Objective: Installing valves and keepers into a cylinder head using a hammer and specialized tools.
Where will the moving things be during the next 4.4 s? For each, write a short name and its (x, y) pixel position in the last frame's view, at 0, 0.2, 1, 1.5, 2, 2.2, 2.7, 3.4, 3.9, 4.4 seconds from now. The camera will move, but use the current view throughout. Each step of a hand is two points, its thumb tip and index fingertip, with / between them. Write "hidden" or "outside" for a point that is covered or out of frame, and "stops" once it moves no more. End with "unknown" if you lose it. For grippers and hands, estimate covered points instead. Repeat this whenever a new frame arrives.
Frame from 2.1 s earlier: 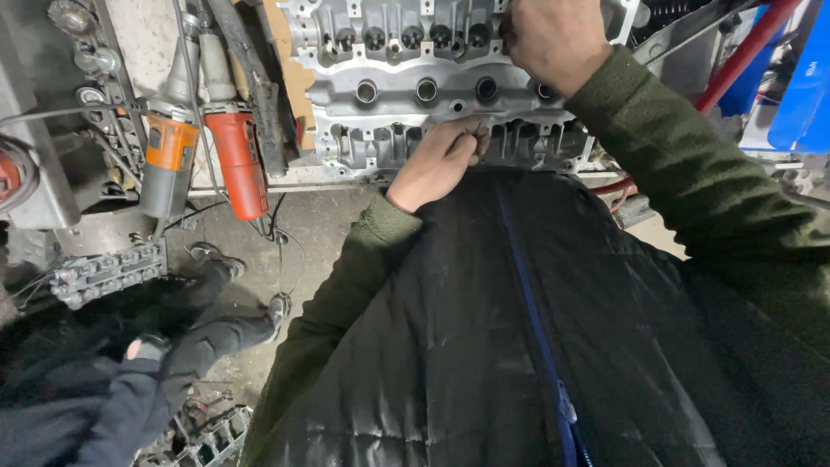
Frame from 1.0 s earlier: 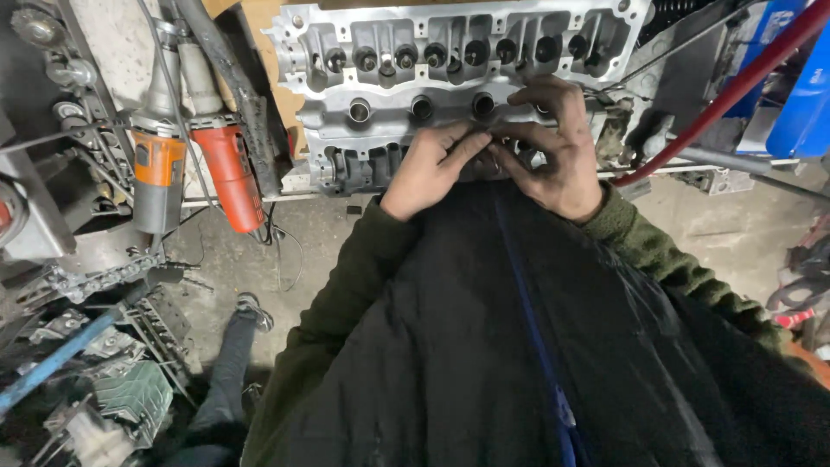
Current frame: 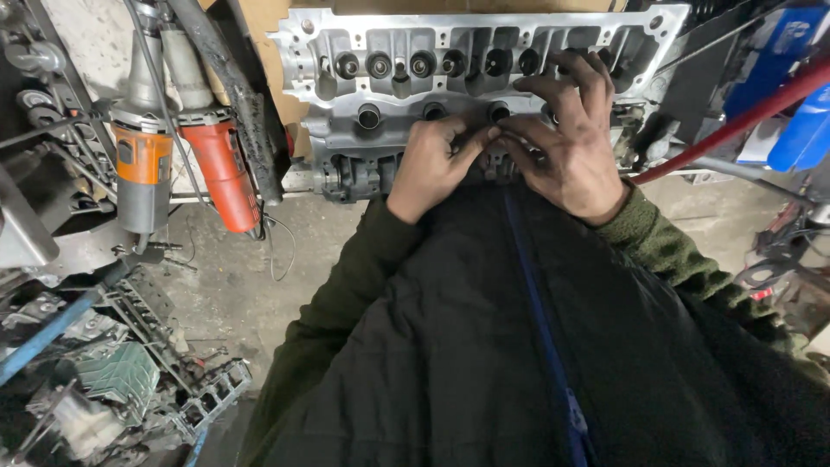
small valve stem seal: (497, 130) (500, 105) (500, 78) (500, 62) stops
small valve stem seal: hidden hidden hidden hidden hidden hidden (423, 199) (480, 134) (459, 63) (446, 56)
left hand: (494, 133)/(480, 135) (488, 124)/(480, 121) (455, 132)/(473, 127) (459, 139)/(482, 139) (441, 157)/(449, 153) (426, 159)/(427, 166) (422, 182)/(435, 187) (473, 142)/(467, 140) (423, 127)/(432, 136) (407, 130)/(425, 132)
right hand: (502, 144)/(508, 125) (515, 113)/(513, 94) (531, 73)/(527, 68) (510, 114)/(511, 96) (441, 203)/(438, 181) (422, 206)/(420, 169) (438, 201)/(439, 173) (488, 149)/(490, 129) (472, 89)/(469, 77) (459, 72)/(459, 65)

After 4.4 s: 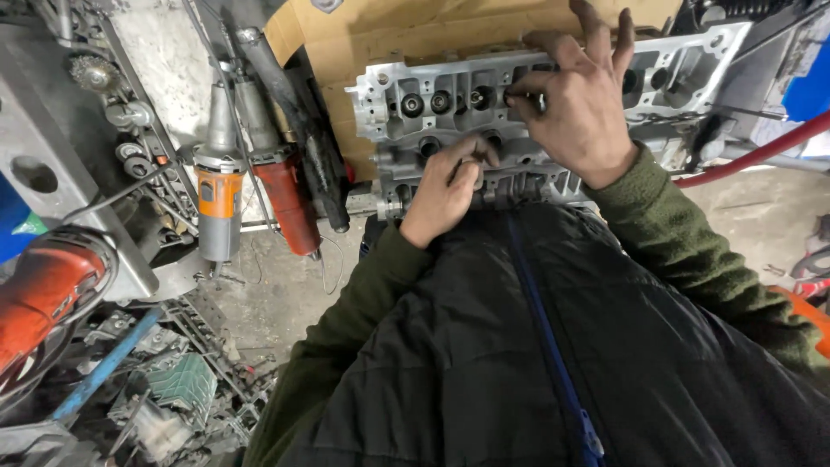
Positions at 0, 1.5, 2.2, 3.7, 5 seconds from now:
small valve stem seal: hidden hidden hidden (498, 200) (483, 97)
left hand: (473, 165)/(489, 164) (436, 140)/(490, 161) (479, 168)/(470, 190) (492, 195)/(510, 201) (408, 157)/(433, 153)
right hand: (517, 104)/(517, 98) (526, 111)/(528, 102) (488, 207)/(481, 173) (493, 215)/(492, 188) (524, 112)/(516, 104)

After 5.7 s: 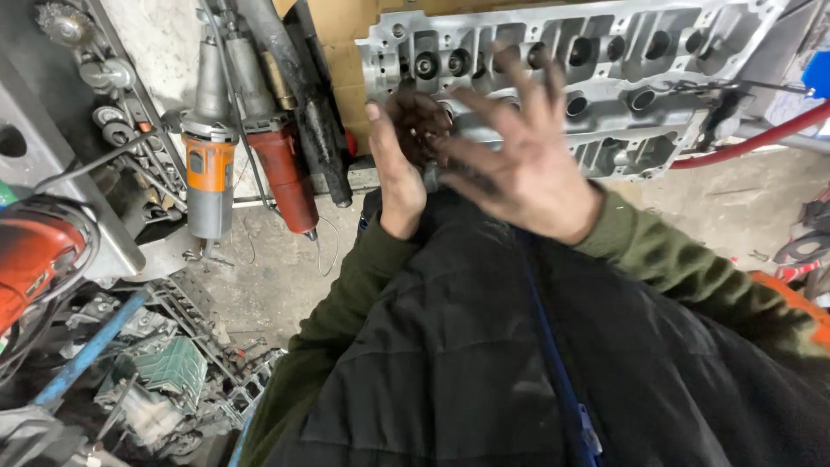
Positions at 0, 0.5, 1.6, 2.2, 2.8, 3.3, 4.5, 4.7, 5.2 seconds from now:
small valve stem seal: hidden hidden (473, 161) (471, 139) (460, 62) (459, 61) (459, 61) (459, 61) hidden
small valve stem seal: hidden hidden (430, 179) (417, 169) (409, 106) (426, 72) (421, 64) hidden hidden
left hand: (365, 109)/(429, 111) (421, 120)/(453, 119) (469, 168)/(472, 154) (461, 153)/(459, 139) (412, 116)/(405, 89) (421, 88)/(416, 67) (412, 66)/(414, 61) (406, 67)/(409, 60) (419, 63)/(409, 49)
right hand: (450, 169)/(452, 149) (452, 176)/(448, 154) (479, 169)/(463, 140) (477, 134)/(475, 121) (484, 70)/(479, 65) (514, 87)/(498, 63) (562, 143)/(550, 130) (562, 149)/(554, 136) (614, 181)/(610, 164)

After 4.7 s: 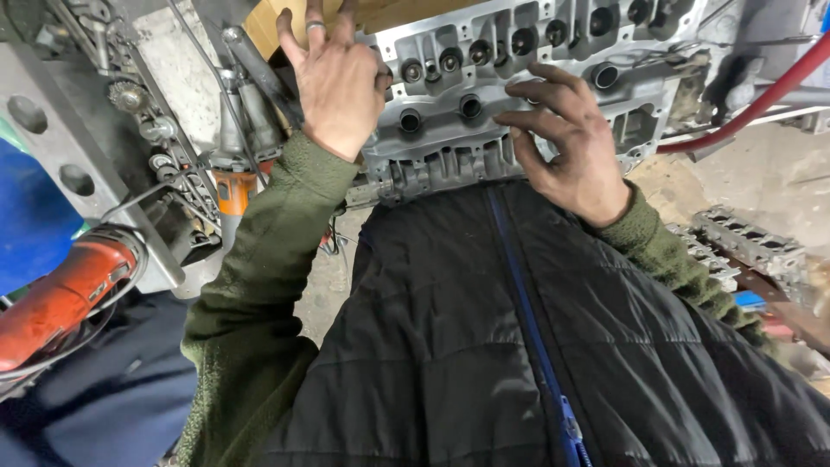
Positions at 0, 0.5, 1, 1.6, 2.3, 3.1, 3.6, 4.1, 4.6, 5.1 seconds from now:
ball-peen hammer: (816, 91) (816, 91) (816, 91) (816, 91) (816, 91) (816, 91) (816, 91) (807, 113) (801, 143) outside
long steel socket tool: hidden hidden hidden hidden outside (638, 174) (628, 65) (685, 1) (667, 10) (668, 15)
left hand: (374, 84)/(375, 77) (380, 78)/(367, 67) (491, 147)/(482, 136) (559, 163)/(542, 144) (606, 160)/(613, 104) (706, 219)/(719, 175) (650, 84)/(649, 29) (693, 22)/outside (673, 27)/outside (682, 28)/(655, 12)
right hand: (514, 133)/(501, 121) (558, 154)/(547, 137) outside outside outside (667, 198)/(657, 182) (807, 127)/(822, 102) (760, 118)/(775, 110) (792, 155)/(788, 165) outside

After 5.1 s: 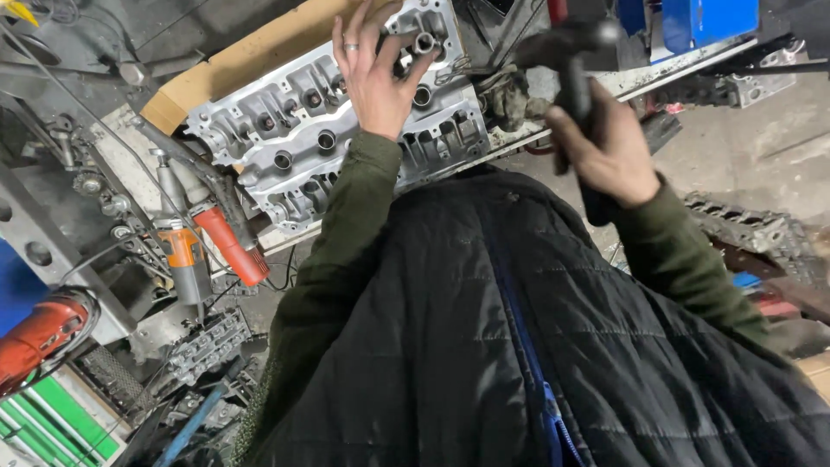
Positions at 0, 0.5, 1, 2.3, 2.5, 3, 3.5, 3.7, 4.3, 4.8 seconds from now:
ball-peen hammer: hidden (168, 111) (51, 46) (157, 116) (199, 121) (194, 139) (216, 108) (88, 142) hidden outside
long steel socket tool: (423, 44) (405, 41) (413, 46) (416, 43) (416, 43) (414, 46) (417, 44) (413, 40) (367, 35) (388, 49)
left hand: (438, 51)/(413, 44) (431, 49)/(401, 34) (432, 50)/(396, 42) (438, 49)/(401, 42) (437, 48)/(398, 44) (432, 46)/(397, 42) (433, 54)/(398, 45) (435, 45)/(395, 38) (380, 51)/(358, 32) (397, 61)/(374, 49)
right hand: (556, 111)/(563, 105) (454, 82)/(475, 66) (445, 74)/(465, 54) (447, 62)/(466, 40) (449, 62)/(471, 51) (452, 64)/(474, 52) (456, 63)/(477, 47) (449, 65)/(469, 48) (491, 77)/(508, 89) (451, 81)/(473, 64)

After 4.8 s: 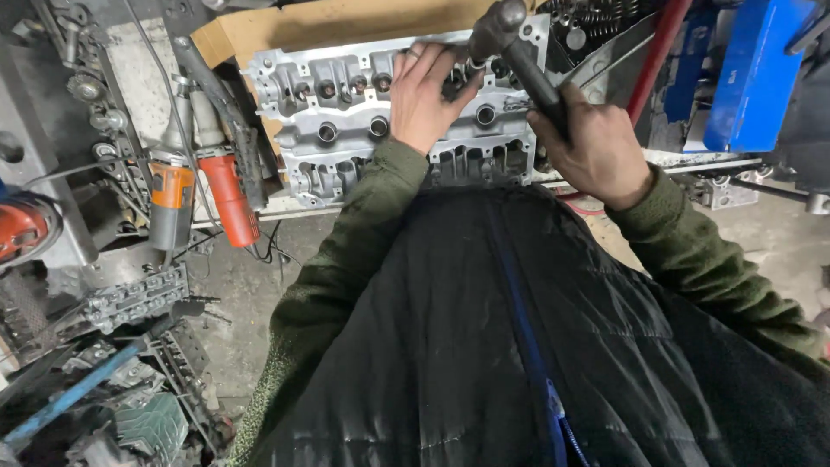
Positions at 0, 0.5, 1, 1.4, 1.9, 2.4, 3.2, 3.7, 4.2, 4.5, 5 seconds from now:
ball-peen hammer: (524, 65) (516, 70) (519, 69) (524, 84) (529, 68) (533, 55) (631, 98) (658, 112) (667, 109) (663, 117) (571, 63)
long steel socket tool: (472, 66) (471, 75) (467, 79) (479, 90) (476, 72) (478, 65) (433, 55) (433, 66) (461, 65) (467, 57) (476, 63)
left hand: (477, 80)/(459, 61) (483, 78)/(462, 71) (479, 83)/(460, 69) (482, 87)/(460, 79) (482, 89)/(464, 80) (483, 83)/(467, 70) (448, 71)/(428, 55) (440, 81)/(425, 61) (464, 70)/(449, 52) (470, 71)/(455, 54) (473, 80)/(459, 64)
right hand: (536, 118)/(558, 109) (529, 118)/(554, 117) (528, 123)/(554, 117) (530, 127)/(559, 122) (532, 124)/(559, 121) (537, 117)/(563, 113) (585, 144)/(588, 160) (604, 153)/(604, 153) (611, 143)/(612, 146) (608, 152)/(610, 161) (567, 120)/(579, 130)

